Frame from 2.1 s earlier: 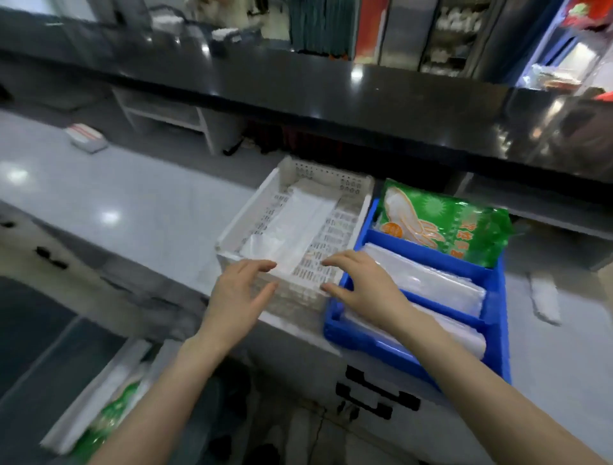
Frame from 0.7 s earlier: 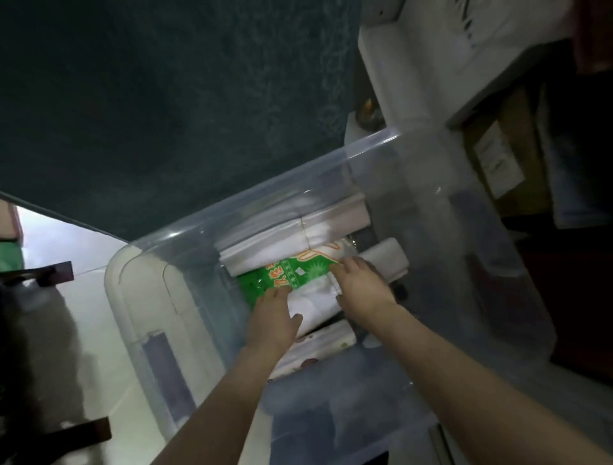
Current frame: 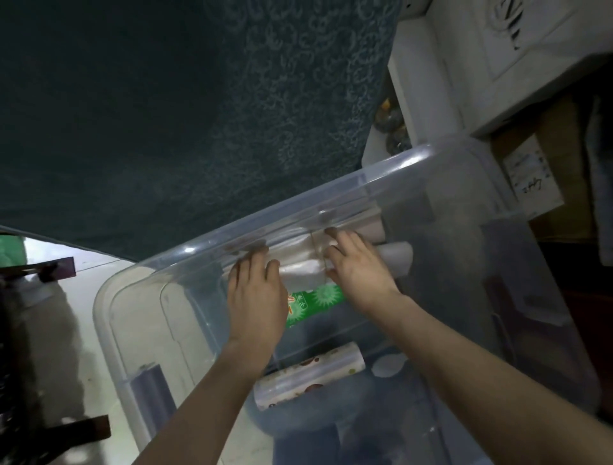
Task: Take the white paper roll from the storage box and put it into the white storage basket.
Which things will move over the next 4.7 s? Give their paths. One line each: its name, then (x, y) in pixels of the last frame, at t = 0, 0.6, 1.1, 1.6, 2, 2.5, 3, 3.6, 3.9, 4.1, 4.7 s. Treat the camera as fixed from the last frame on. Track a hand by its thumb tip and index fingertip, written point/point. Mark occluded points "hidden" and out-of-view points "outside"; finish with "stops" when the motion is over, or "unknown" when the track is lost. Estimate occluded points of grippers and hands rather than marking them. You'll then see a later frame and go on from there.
rubber-banded white roll bundle: (316, 257) (312, 261) (321, 292) (374, 360) hidden hidden hidden hidden hidden hidden hidden
left hand: (272, 289)/(273, 270) (289, 290)/(279, 257) (301, 314)/(300, 293) (315, 385)/(322, 324) outside unknown
right hand: (334, 271)/(333, 256) (323, 266)/(315, 251) (336, 289)/(323, 271) (391, 358)/(388, 345) unknown

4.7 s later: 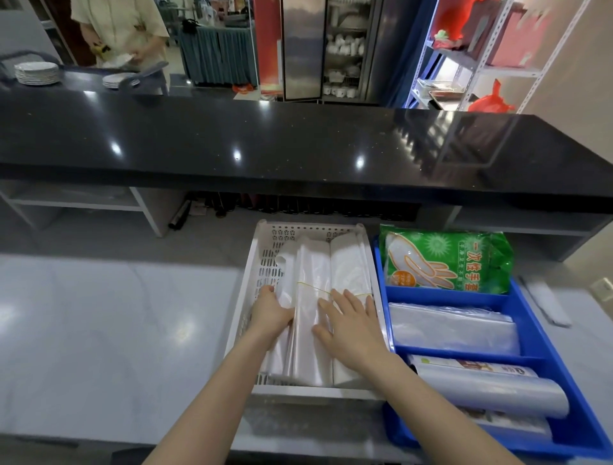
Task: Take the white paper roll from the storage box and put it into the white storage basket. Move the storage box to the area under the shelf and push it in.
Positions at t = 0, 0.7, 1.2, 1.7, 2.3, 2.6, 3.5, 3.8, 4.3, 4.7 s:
rubber-banded white roll bundle: (330, 309) (353, 322) (353, 322) (353, 322) (353, 322) (353, 322) hidden hidden hidden hidden
loose white plastic bag: (284, 302) (261, 276) (303, 300) (336, 305) (318, 304) (311, 309) (318, 303) stops
left hand: (301, 309)/(284, 293) (256, 279)/(261, 268) (299, 291)/(297, 271) (342, 292)/(344, 273) (308, 299)/(312, 297) (292, 306)/(283, 294) outside outside outside outside
right hand: (315, 321)/(320, 294) (298, 343)/(293, 303) (340, 299)/(340, 263) (369, 303)/(367, 273) (329, 306)/(330, 279) (318, 315)/(326, 288) (148, 448)/(122, 427) outside outside outside/(127, 458)

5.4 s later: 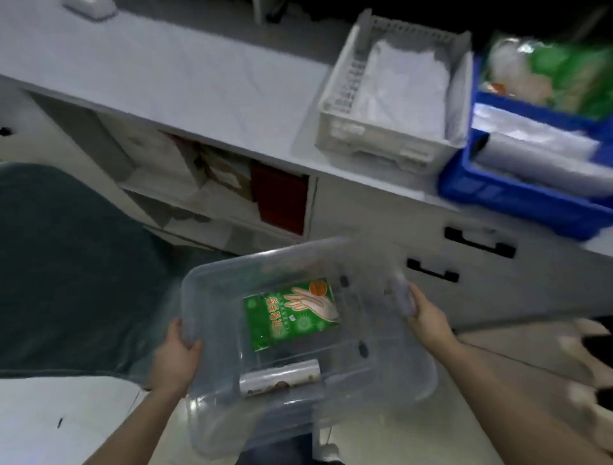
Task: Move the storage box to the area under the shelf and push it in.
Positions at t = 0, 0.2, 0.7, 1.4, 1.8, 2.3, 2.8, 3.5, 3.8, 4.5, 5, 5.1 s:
clear plastic storage box: (305, 337) (394, 374) outside outside outside outside outside outside outside outside outside outside
left hand: (199, 339)/(181, 320) (290, 325)/(278, 305) outside/(605, 338) outside outside outside outside outside outside outside outside outside
right hand: (399, 298)/(402, 284) (531, 396)/(535, 370) outside outside outside outside outside outside outside outside outside outside

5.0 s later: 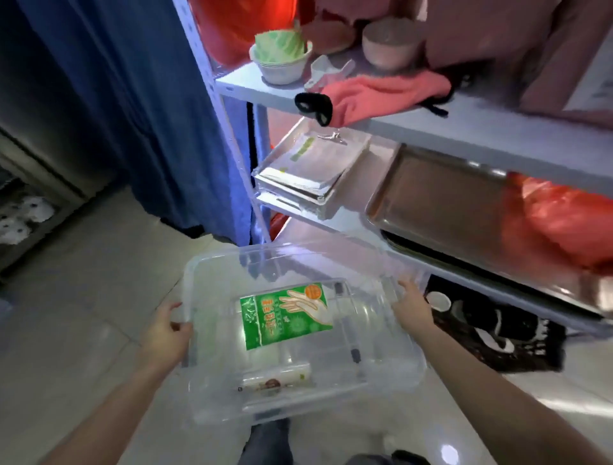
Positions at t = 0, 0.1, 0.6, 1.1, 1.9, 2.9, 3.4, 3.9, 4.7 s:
clear plastic storage box: (299, 326) (294, 323) (289, 333) (301, 333) (308, 339) stops
clear plastic box lid: hidden hidden (411, 283) (411, 283) (411, 283) (384, 331) (361, 331) (308, 323) (310, 325)
left hand: (188, 321)/(182, 304) (189, 300)/(187, 282) (220, 301)/(222, 280) (258, 305)/(257, 292) (297, 303)/(302, 291) (359, 330)/(368, 315) (332, 331)/(334, 329) (280, 357)/(286, 350) (260, 308)/(253, 307)
right hand: (395, 305)/(396, 283) (393, 316)/(398, 293) (382, 369)/(390, 341) (354, 362)/(363, 347) (387, 317)/(412, 318) (363, 393)/(366, 392) (385, 422)/(380, 411) (348, 370)/(362, 364) (355, 355)/(369, 357)

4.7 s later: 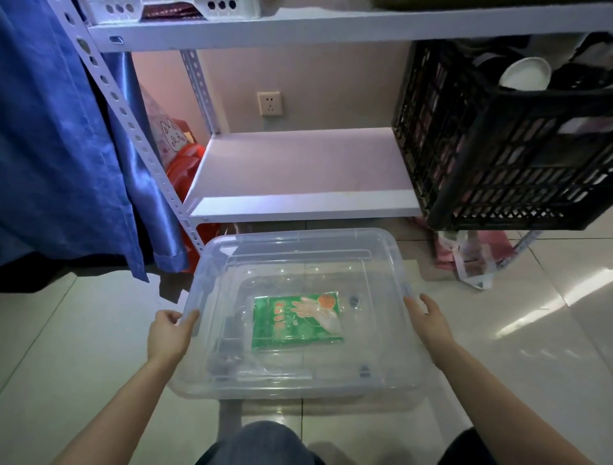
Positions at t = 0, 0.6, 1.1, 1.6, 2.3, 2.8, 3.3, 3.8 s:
clear plastic storage box: (299, 324) (300, 325) (299, 330) (293, 263) (305, 158) (300, 141) (315, 131) (310, 120)
clear plastic box lid: (299, 309) (301, 315) (299, 320) (293, 242) (312, 126) (303, 118) (314, 99) (316, 90)
left hand: (196, 312)/(180, 319) (202, 300)/(191, 309) (198, 338)/(182, 319) (139, 277)/(121, 245) (182, 118)/(176, 104) (254, 124)/(250, 125) (270, 107)/(266, 87) (256, 138)/(249, 91)
right hand: (404, 297)/(421, 296) (404, 296)/(409, 295) (401, 330)/(419, 307) (448, 250)/(472, 203) (455, 115)/(463, 99) (435, 76)/(438, 70) (380, 135)/(380, 96) (371, 115)/(370, 78)

